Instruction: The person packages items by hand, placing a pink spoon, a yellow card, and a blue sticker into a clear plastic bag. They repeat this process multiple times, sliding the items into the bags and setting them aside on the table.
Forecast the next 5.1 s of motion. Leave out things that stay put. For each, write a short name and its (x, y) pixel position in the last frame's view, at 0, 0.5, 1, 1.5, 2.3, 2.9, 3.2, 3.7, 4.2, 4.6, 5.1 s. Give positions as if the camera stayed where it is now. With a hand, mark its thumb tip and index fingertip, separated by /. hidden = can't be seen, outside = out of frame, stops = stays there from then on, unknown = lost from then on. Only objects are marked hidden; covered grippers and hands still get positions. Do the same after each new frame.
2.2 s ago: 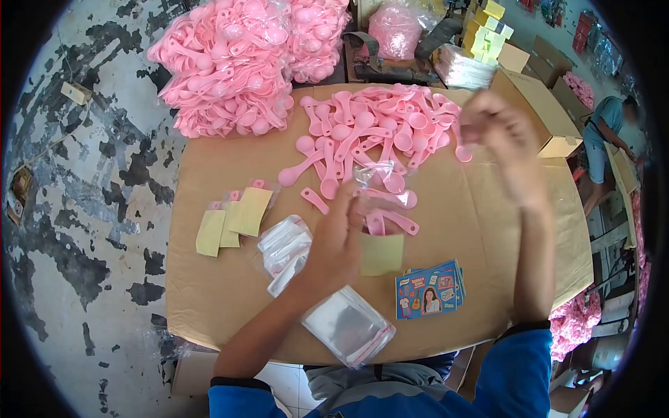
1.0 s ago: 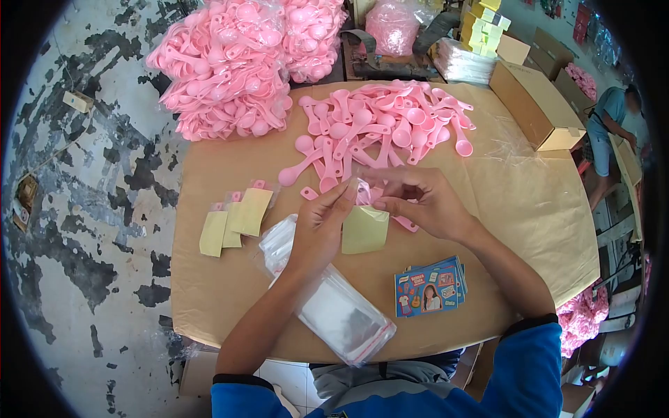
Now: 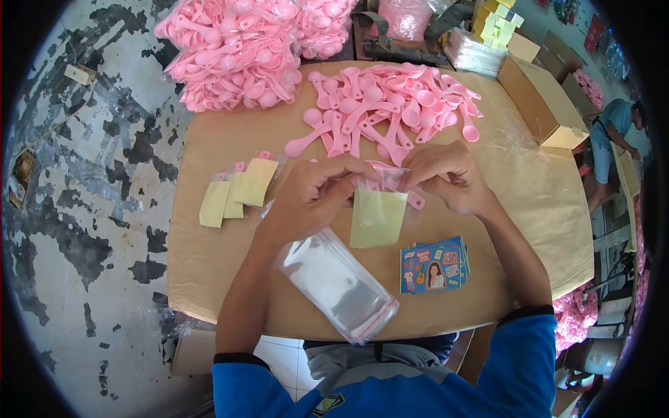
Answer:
clear packet with pink spoon and yellow-backed card: (378, 210) (374, 217) (297, 179) (225, 185) stops
clear plastic bag: hidden hidden (328, 282) (323, 271) (374, 177) (311, 165) (301, 166) (304, 166) (351, 177) (362, 174) (376, 204)
blue sticker card with yellow back: (432, 268) (432, 268) (432, 268) (432, 268) (432, 270) (425, 182) (399, 168) (371, 176) (351, 177) (352, 169) (343, 199)
left hand: (354, 179)/(374, 173) (355, 182)/(362, 185) (288, 175)/(274, 153) (283, 233)/(290, 216) (363, 173)/(380, 169) (360, 175)/(350, 164) (352, 165)/(340, 148) (360, 171)/(357, 162) (335, 155)/(350, 133) (343, 168)/(349, 145) (394, 219)/(380, 159)
right hand: (421, 181)/(406, 186) (423, 190)/(406, 196) (361, 219)/(365, 195) (357, 267)/(378, 264) (432, 259)/(441, 231) (431, 175)/(427, 176) (415, 164)/(409, 171) (396, 190)/(385, 179) (377, 189)/(377, 193) (388, 178)/(387, 186) (372, 200)/(373, 200)

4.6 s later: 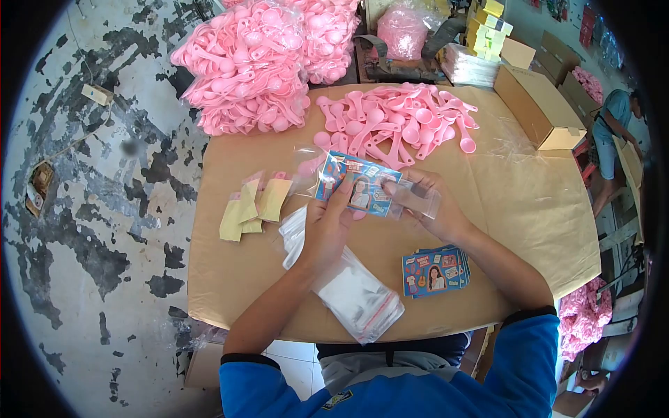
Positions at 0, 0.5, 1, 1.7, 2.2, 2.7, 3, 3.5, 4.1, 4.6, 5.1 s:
clear plastic bag: (364, 188) (376, 213) (316, 179) (345, 182) (447, 160) (383, 205) (374, 206) (380, 225) (383, 219) (388, 222) (386, 229)
blue sticker card with yellow back: (358, 185) (350, 212) (291, 181) (313, 185) (409, 171) (382, 222) (378, 228) (381, 245) (385, 239) stops
pink plastic spoon: (399, 200) (399, 200) (399, 200) (396, 180) (435, 162) (368, 211) (363, 211) (372, 221) (374, 213) stops
left hand: (348, 184)/(353, 164) (392, 225)/(379, 175) (337, 175)/(320, 156) (344, 181)/(335, 157) (351, 181)/(340, 145) (398, 226)/(405, 203) (348, 178)/(366, 170) (361, 201)/(375, 189) (364, 193)/(373, 173) (373, 194)/(383, 188) (375, 195)/(383, 182)
right hand: (387, 191)/(387, 198) (374, 211)/(376, 211) (410, 165)/(407, 172) (421, 172)/(404, 178) (481, 143)/(469, 144) (386, 161)/(384, 150) (384, 168)/(381, 158) (377, 191)/(370, 175) (465, 120)/(454, 120) (531, 129)/(527, 116) (395, 208)/(386, 190)

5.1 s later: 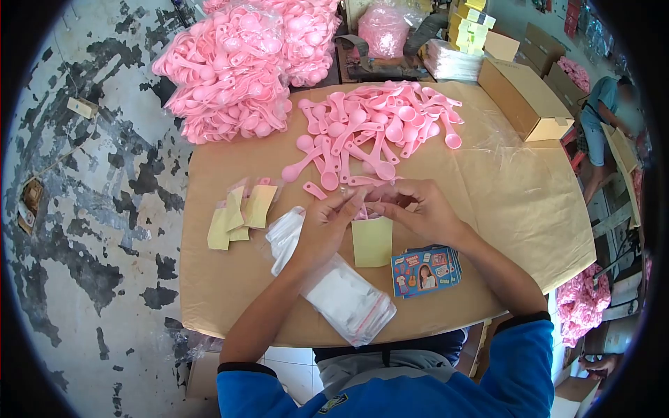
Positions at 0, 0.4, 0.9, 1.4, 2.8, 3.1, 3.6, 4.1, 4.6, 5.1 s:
clear plastic bag: (372, 230) (370, 234) (379, 223) (381, 226) (222, 218) stops
blue sticker card with yellow back: (372, 241) (370, 246) (380, 228) (383, 233) (222, 222) stops
clear plastic bag: hidden hidden hidden hidden (330, 278) (330, 278) (325, 277) (347, 274) (409, 198) (402, 184)
clear plastic bag: hidden hidden hidden hidden hidden hidden hidden (353, 275) (414, 205) (422, 202)
left hand: (358, 196)/(366, 183) (362, 204)/(369, 190) (355, 204)/(367, 190) (347, 210)/(365, 207) (210, 187)/(205, 178) (262, 192)/(259, 175) (304, 181)/(299, 211) (317, 276)/(307, 270) (266, 170)/(302, 205) (300, 180)/(329, 214)
right hand: (380, 208)/(369, 191) (384, 217)/(371, 206) (397, 198)/(383, 193) (408, 200)/(399, 204) (467, 127)/(466, 150) (441, 147)/(439, 174) (352, 289)/(366, 272) (374, 247)/(376, 248) (417, 169)/(414, 182) (422, 159)/(416, 167)

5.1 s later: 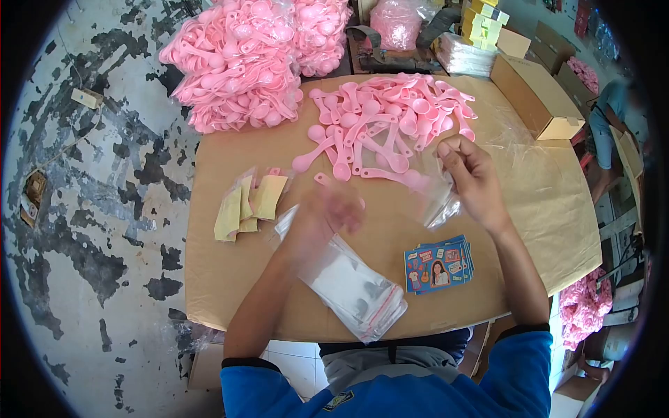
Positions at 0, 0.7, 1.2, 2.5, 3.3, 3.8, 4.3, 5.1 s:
clear plastic bag: (418, 178) (310, 167) (346, 174) (332, 187) (337, 193) (349, 183) (377, 203) (392, 228)
blue sticker card with yellow back: (436, 266) (436, 266) (436, 266) (437, 263) (413, 194) (405, 206) (382, 204) (362, 229)
clear plastic bag: (439, 196) (400, 194) (374, 204) stops
left hand: (315, 170)/(343, 206) (338, 173)/(355, 174) (369, 193)/(369, 182) (344, 182)/(357, 175) (360, 186)/(368, 179) (362, 186)/(367, 173) (387, 209)/(387, 197) (395, 231)/(403, 207)
right hand: (440, 152)/(433, 160) (487, 135)/(484, 161) (477, 144)/(476, 173) (434, 266)/(429, 237) (424, 200)/(418, 194) (421, 213)/(415, 205) (400, 218)/(391, 219) (394, 233)/(385, 215)

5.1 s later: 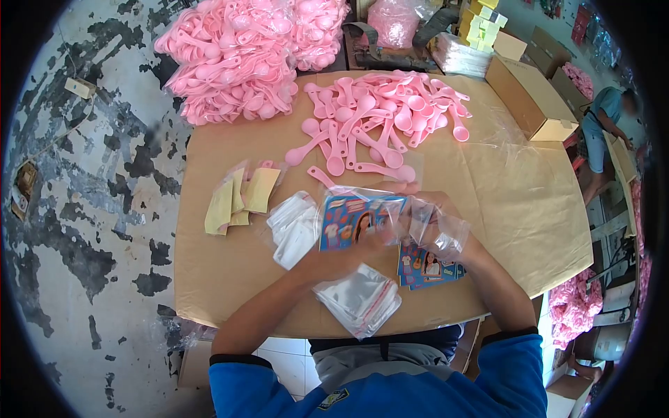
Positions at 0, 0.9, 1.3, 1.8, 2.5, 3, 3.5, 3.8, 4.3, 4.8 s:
clear plastic bag: (389, 222) (306, 166) (286, 163) (321, 175) (450, 142) (384, 199) (381, 199) (377, 206) (377, 210) (349, 184)
blue sticker card with yellow back: (361, 220) (273, 171) (262, 167) (284, 179) (421, 155) (398, 193) (379, 222) (378, 226) (371, 232) (353, 207)
pink plastic spoon: (379, 148) (373, 147) (395, 124) (353, 166) (448, 148) (380, 199) (373, 200) (370, 203) (364, 206) (345, 179)
left hand: (393, 224)/(399, 201) (318, 169)/(307, 140) (302, 161)/(291, 133) (321, 171)/(314, 144) (362, 191)/(330, 140) (402, 235)/(384, 176) (362, 190)/(368, 163) (357, 191)/(359, 154) (355, 192)/(361, 161) (331, 165)/(341, 153)
right hand: (391, 227)/(381, 208) (379, 155)/(379, 138) (392, 118)/(393, 118) (365, 172)/(360, 151) (479, 109)/(482, 102) (400, 165)/(390, 125) (385, 162)/(377, 146) (375, 171)/(370, 153) (385, 156)/(393, 147) (532, 127)/(529, 119)

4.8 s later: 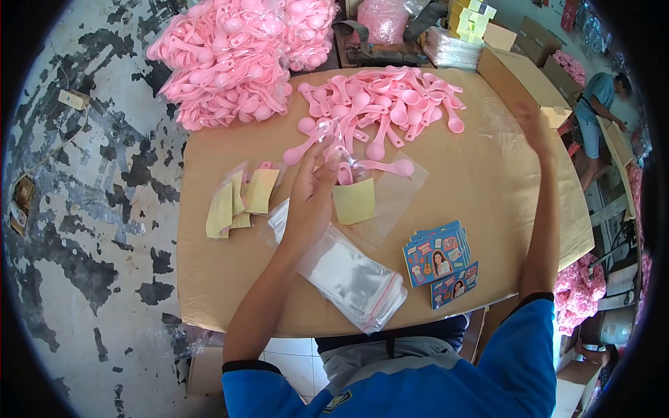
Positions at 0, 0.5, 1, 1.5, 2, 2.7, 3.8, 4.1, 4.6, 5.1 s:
clear plastic bag: (349, 180) (393, 207) (405, 194) (396, 203) (393, 210) (236, 153) (224, 206) stops
blue sticker card with yellow back: (354, 202) (392, 220) (404, 209) (395, 212) (394, 219) (243, 162) (223, 211) stops
pink plastic spoon: (345, 175) (402, 182) (409, 175) (391, 180) (391, 186) (221, 127) hidden hidden hidden hidden
clear plastic bag: (392, 202) (392, 202) (392, 202) (392, 202) (392, 202) (392, 202) (375, 146) (358, 179) (345, 161) (302, 154)
blue sticker card with yellow back: (455, 285) (455, 285) (455, 285) (455, 285) (455, 285) (455, 285) (455, 285) (453, 286) (496, 300) (421, 138)
left hand: (330, 162)/(339, 150) (397, 171)/(407, 155) (398, 169)/(407, 163) (378, 180)/(389, 169) (375, 190)/(382, 187) (228, 135)/(211, 118) (375, 175)/(390, 184) (361, 163)/(379, 162) (373, 171)/(386, 163) (341, 155)/(342, 147)
right hand: (526, 115)/(523, 108) (407, 191)/(400, 174) (422, 176)/(414, 167) (425, 180)/(413, 172) (432, 188)/(420, 193) (414, 194)/(410, 182) (443, 206)/(441, 190) (478, 292)/(487, 257) (508, 296)/(510, 290) (426, 164)/(421, 164)

